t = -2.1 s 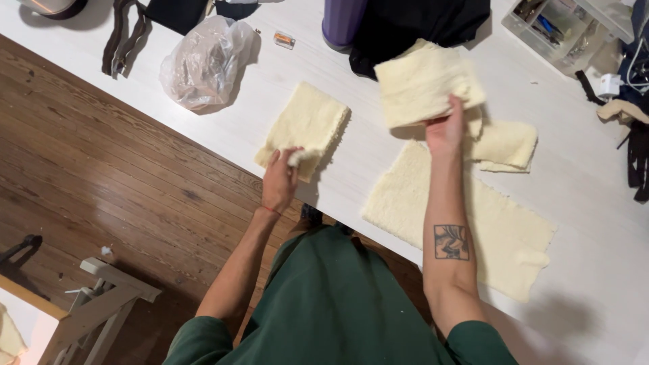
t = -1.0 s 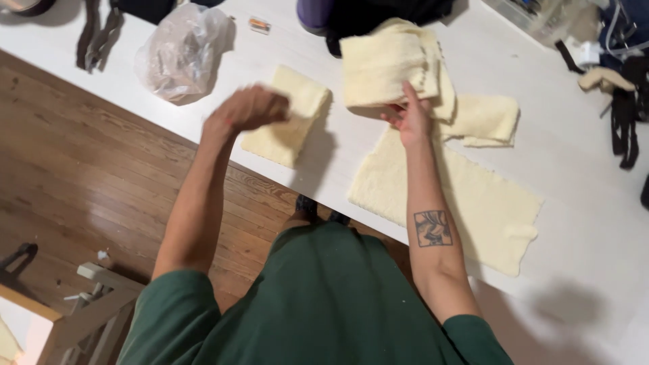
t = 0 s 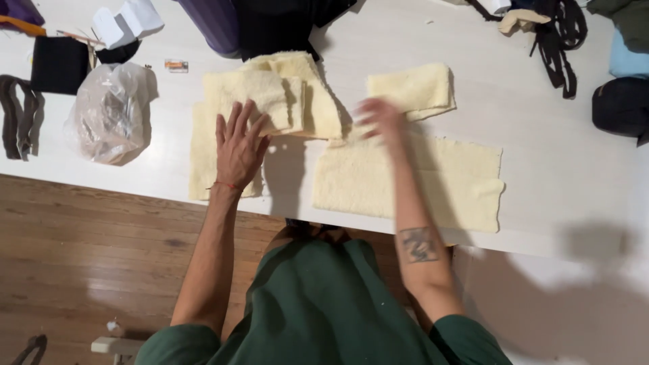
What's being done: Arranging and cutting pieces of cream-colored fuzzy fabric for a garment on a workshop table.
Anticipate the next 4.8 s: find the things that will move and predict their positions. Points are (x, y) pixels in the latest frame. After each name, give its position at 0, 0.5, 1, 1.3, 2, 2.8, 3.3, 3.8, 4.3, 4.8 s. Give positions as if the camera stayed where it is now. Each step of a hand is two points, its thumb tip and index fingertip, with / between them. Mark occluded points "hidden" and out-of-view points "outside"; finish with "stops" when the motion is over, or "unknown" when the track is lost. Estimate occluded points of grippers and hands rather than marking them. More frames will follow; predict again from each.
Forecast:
cream fabric piece with curved armholes: (412, 90) (406, 83) (383, 77) (376, 90) (438, 71) (416, 71) (412, 70) (435, 77) (431, 80) (431, 81)
left hand: (271, 138)/(266, 117) (292, 159)/(288, 152) (289, 160)/(285, 157) (329, 108)/(325, 88) (395, 52)/(390, 46) (382, 90)/(389, 84) (367, 107)/(370, 101) (372, 96)/(354, 71) (367, 81)/(359, 58) (362, 86)/(363, 71)
right hand: (376, 104)/(366, 102) (429, 61)/(428, 58) (374, 103)/(379, 90) (402, 92)/(415, 71) (477, 60)/(480, 44) (422, 115)/(426, 95) (444, 91)/(443, 87) (492, 111)/(498, 107) (485, 114)/(495, 110) (485, 113)/(493, 110)

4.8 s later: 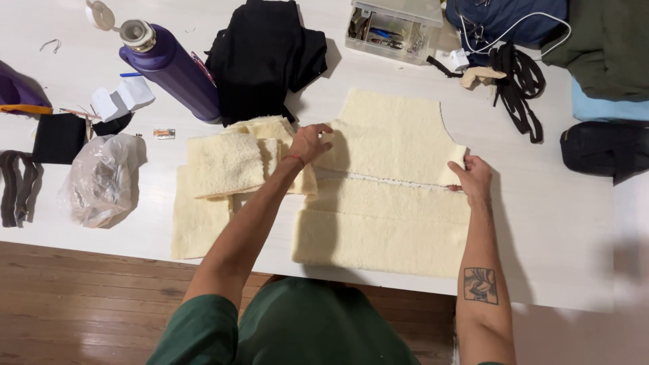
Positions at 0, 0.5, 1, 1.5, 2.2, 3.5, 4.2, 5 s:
large rectangular cream fabric piece: (383, 227) (383, 227) (383, 227) (383, 227) (383, 227) (389, 226) (384, 228) (408, 272)
left hand: (331, 145)/(330, 131) (332, 150)/(334, 142) (332, 153)/(332, 135) (324, 152)/(323, 132) (326, 154)/(326, 141) (331, 236)/(334, 212) (307, 229)/(304, 221) (285, 259)/(290, 246)
right hand: (450, 164)/(458, 161) (456, 164)/(459, 163) (449, 160)/(456, 158) (450, 162)/(456, 160) (460, 175)/(471, 167) (451, 230)/(455, 218) (452, 249)/(463, 243) (551, 314)/(572, 325)

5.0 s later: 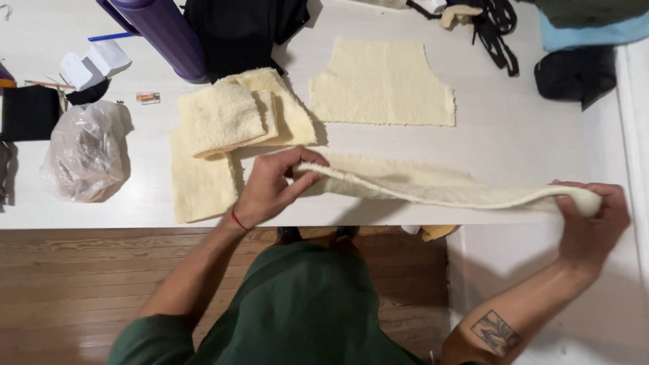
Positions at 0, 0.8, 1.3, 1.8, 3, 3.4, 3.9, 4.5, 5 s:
large rectangular cream fabric piece: (426, 188) (408, 143) (410, 146) (444, 138) stops
left hand: (319, 172)/(321, 161) (349, 84)/(344, 80) (345, 79)/(336, 73) (429, 49)/(423, 44) (495, 133)/(495, 110) (485, 183)/(478, 154) (461, 237)/(455, 214) (260, 361)/(252, 353) outside/(236, 364)
right hand: (558, 197)/(578, 202) (481, 93)/(493, 76) (332, 212)/(354, 210) (445, 191)/(441, 189) (514, 190)/(516, 192) (482, 167)/(494, 141) (460, 195)/(444, 171) (283, 337)/(278, 332) (216, 281)/(215, 279)

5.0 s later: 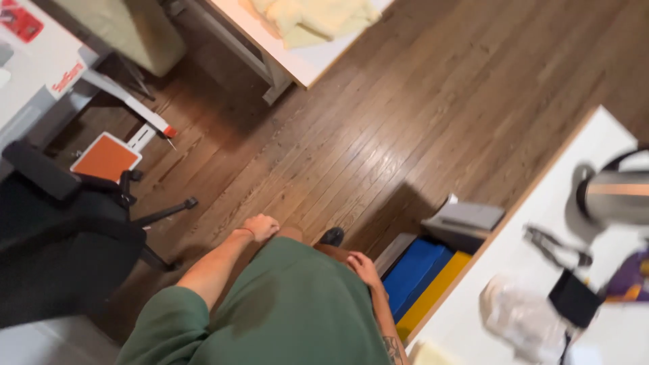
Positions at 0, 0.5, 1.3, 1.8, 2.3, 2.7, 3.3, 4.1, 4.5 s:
gold-handled scissors: hidden hidden outside (269, 54) (342, 263) (322, 352) outside outside outside
left hand: (278, 230)/(278, 232) (212, 17)/(210, 18) outside (262, 53)/(263, 46) (343, 259)/(366, 248) (334, 353)/outside outside outside outside
right hand: (348, 260)/(349, 254) (361, 208)/(367, 219) (286, 153)/(288, 157) (301, 105)/(297, 103) (332, 269)/(342, 261) (312, 319)/(311, 319) outside outside outside

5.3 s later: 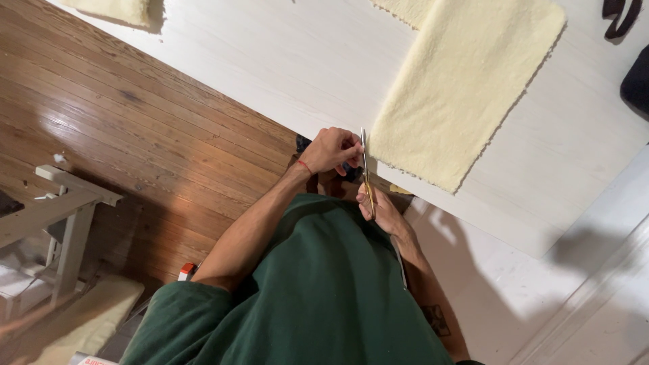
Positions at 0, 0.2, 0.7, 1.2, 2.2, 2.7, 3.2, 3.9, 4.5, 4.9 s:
cream fabric piece with curved armholes: (403, 10) (403, 10) (403, 10) (403, 10) (403, 10) (403, 10) outside outside outside outside
large rectangular cream fabric piece: (464, 86) (465, 88) (458, 85) (458, 85) (458, 85) (458, 85) (455, 86) (506, 95) stops
gold-handled scissors: (367, 177) (367, 178) (366, 180) (460, 189) (535, 177) (526, 166) (535, 170) stops
tiny cream fabric scrap: hidden hidden (351, 144) (330, 125) (284, 82) hidden hidden (245, 31) stops
left hand: (361, 147)/(360, 151) (361, 147)/(358, 151) (353, 145)/(351, 148) (317, 107)/(313, 109) (283, 83)/(275, 86) (267, 3)/outside outside outside (420, 14)/outside outside
right hand: (360, 195)/(362, 202) (360, 195)/(364, 202) (359, 197)/(365, 204) (442, 198)/(438, 204) (510, 184)/(510, 183) (500, 187)/(524, 181) (447, 53)/(491, 31) (449, 17)/outside outside outside

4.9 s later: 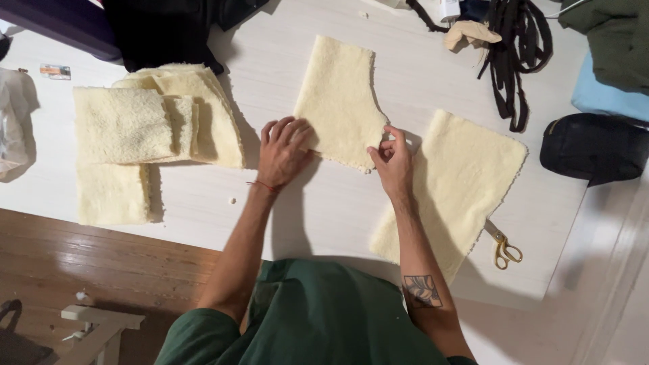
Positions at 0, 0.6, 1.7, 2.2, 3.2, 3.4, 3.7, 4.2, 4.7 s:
cream fabric piece with curved armholes: (340, 103) (323, 164) (318, 164) (295, 159) (363, 146) (365, 142) (329, 165) (316, 165) (336, 156)
left hand: (316, 153)/(313, 133) (295, 219)/(289, 211) (277, 199)/(274, 187) (238, 202)/(233, 188) (275, 177)/(316, 169) (290, 182)/(291, 164) (269, 187)/(260, 181) (255, 205)/(237, 198) (306, 195)/(300, 179)
right hand: (369, 149)/(384, 129) (356, 207)/(371, 184) (355, 196)/(357, 182) (325, 195)/(329, 178) (387, 159)/(385, 135) (429, 153)/(434, 135) (383, 182)/(392, 159) (376, 160)/(387, 133) (305, 210)/(313, 179)

